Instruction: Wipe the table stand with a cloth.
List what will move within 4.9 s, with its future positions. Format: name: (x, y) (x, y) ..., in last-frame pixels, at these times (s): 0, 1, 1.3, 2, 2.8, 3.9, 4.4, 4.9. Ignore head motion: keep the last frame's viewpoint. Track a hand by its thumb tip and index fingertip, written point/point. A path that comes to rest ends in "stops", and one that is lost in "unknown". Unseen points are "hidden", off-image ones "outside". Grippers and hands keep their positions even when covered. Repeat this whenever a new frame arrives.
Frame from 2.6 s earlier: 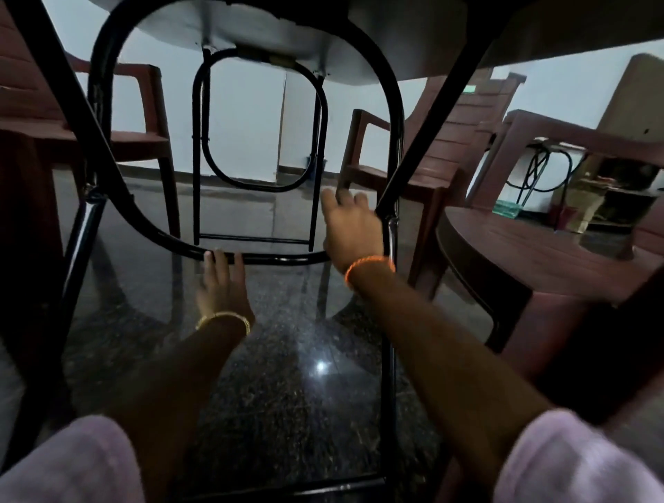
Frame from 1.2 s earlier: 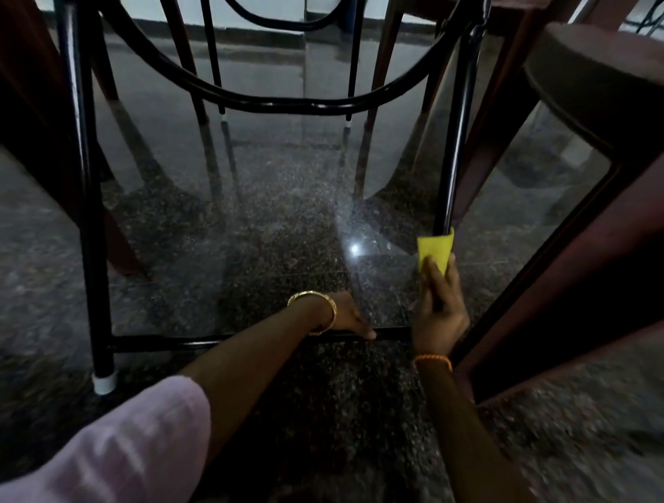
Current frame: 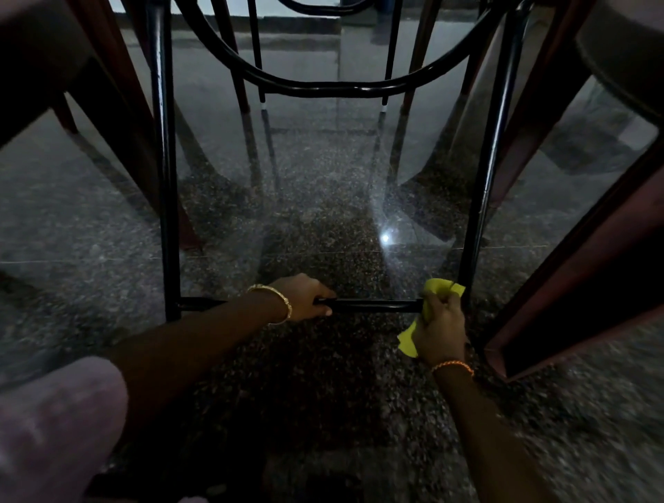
yellow cloth: (431, 311) (198, 304) (180, 296) outside (152, 89) hidden (137, 377) hidden
left hand: (330, 308)/(336, 293) (150, 309)/(162, 303) (157, 310)/(168, 306) (184, 186)/(160, 166) (153, 285)/(158, 280) unknown
right hand: (421, 320)/(420, 291) (175, 315)/(177, 299) (169, 309)/(181, 298) outside (156, 135)/(153, 117) unknown

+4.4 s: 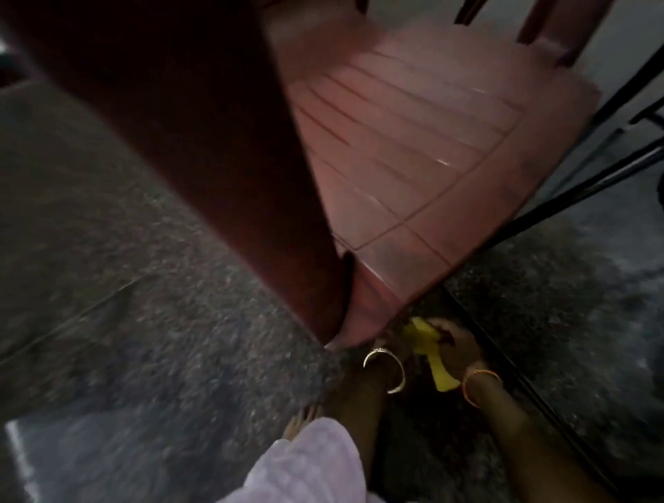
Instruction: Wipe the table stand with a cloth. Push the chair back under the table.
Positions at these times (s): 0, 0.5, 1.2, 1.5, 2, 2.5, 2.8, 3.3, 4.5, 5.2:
yellow cloth: (432, 351) outside hidden hidden hidden hidden hidden hidden hidden hidden
right hand: (428, 345)/(418, 330) (383, 434)/(347, 448) unknown

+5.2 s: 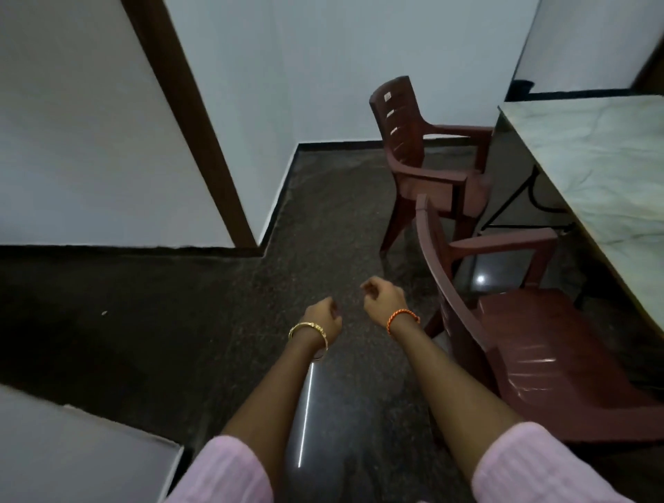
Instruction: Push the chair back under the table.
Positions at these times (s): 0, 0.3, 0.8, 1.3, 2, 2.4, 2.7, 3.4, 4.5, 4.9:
maroon plastic armchair: (519, 332) (519, 332) (519, 332) (511, 336) (489, 317) (483, 287) (494, 281) (496, 280) (490, 274) (490, 274)
left hand: (338, 314)/(337, 311) (364, 301)/(366, 282) (401, 252)/(422, 225) (424, 236)/(436, 237) (413, 209)/(422, 216) (416, 190)/(426, 199) (434, 181)/(441, 193) (438, 185)/(443, 194) (344, 135)/(352, 120) (352, 105)/(362, 87)
right hand: (373, 292)/(367, 287) (388, 282)/(383, 275) (433, 294)/(447, 285) (468, 322)/(483, 320) (435, 286)/(438, 283) (431, 240)/(435, 243) (443, 225)/(447, 233) (452, 244)/(461, 244) (367, 126)/(371, 130) (361, 88)/(375, 87)

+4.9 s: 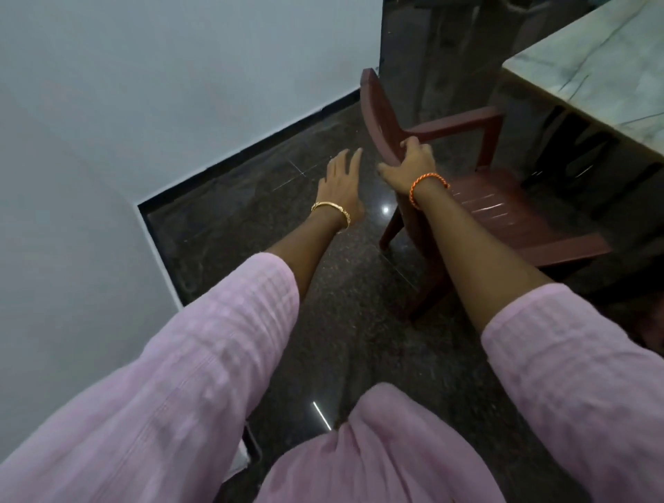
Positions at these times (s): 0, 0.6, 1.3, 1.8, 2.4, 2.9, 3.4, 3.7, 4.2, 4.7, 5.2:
maroon plastic armchair: (456, 202) (455, 214) (461, 221) (482, 232) (511, 231) (527, 232) (529, 232) (533, 234) (532, 232) (537, 240) (537, 240)
left hand: (356, 203)/(356, 152) (374, 140)/(383, 136) (370, 131)/(378, 130) (390, 147)/(401, 139) (461, 174)/(471, 170) (507, 189)/(515, 183) (507, 191)/(517, 182) (512, 190)/(523, 183) (543, 196)/(513, 185) (484, 114)/(472, 127) (375, 115)/(374, 118)
right hand: (378, 165)/(402, 147) (369, 149)/(382, 153) (395, 160)/(401, 164) (429, 194)/(436, 192) (539, 232)/(543, 231) (605, 245)/(606, 242) (611, 238)/(605, 239) (622, 238)/(614, 240) (578, 246)/(609, 233) (506, 117)/(496, 120) (399, 115)/(403, 121)

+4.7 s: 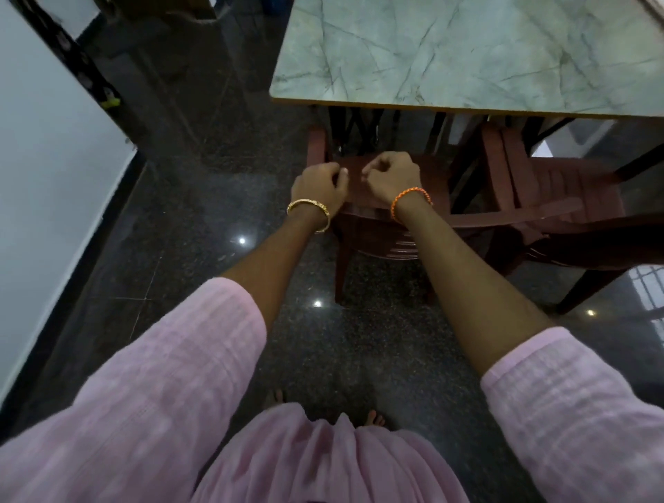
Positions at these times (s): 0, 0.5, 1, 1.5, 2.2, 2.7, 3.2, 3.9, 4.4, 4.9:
left hand: (335, 175)/(330, 190) (200, 219)/(200, 221) (182, 159)/(182, 166) (187, 81)/(189, 90) (217, 8)/(217, 17) outside outside outside outside outside
right hand: (362, 170)/(358, 179) (229, 205)/(236, 207) (203, 156)/(204, 161) (208, 81)/(209, 86) (230, 10)/(227, 10) outside outside outside outside outside

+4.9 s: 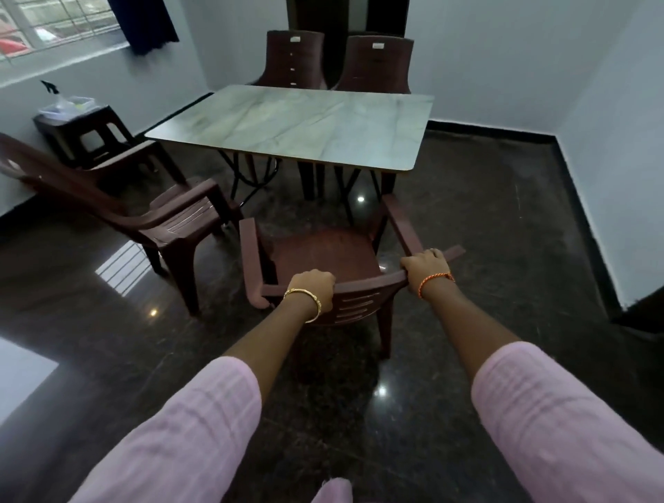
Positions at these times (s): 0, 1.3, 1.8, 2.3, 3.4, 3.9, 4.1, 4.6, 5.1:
maroon plastic armchair: (334, 275) (306, 249) (307, 238) (312, 236) (352, 242) stops
maroon plastic armchair: (145, 213) (145, 213) (145, 213) (145, 213) (145, 213) (141, 199) (147, 202) stops
left hand: (324, 294)/(330, 290) (226, 230)/(241, 224) (231, 216)/(244, 209) (240, 211)/(253, 204) outside outside (6, 178)/(15, 157) (11, 162)/(18, 161) (13, 158)/(27, 160)
right hand: (411, 275)/(403, 270) (303, 248)/(297, 249) (304, 237)/(298, 234) (312, 230)/(309, 227) (39, 210)/(53, 190) (7, 182)/(22, 170) (7, 179)/(29, 175) (4, 175)/(33, 178) (26, 167)/(35, 174)

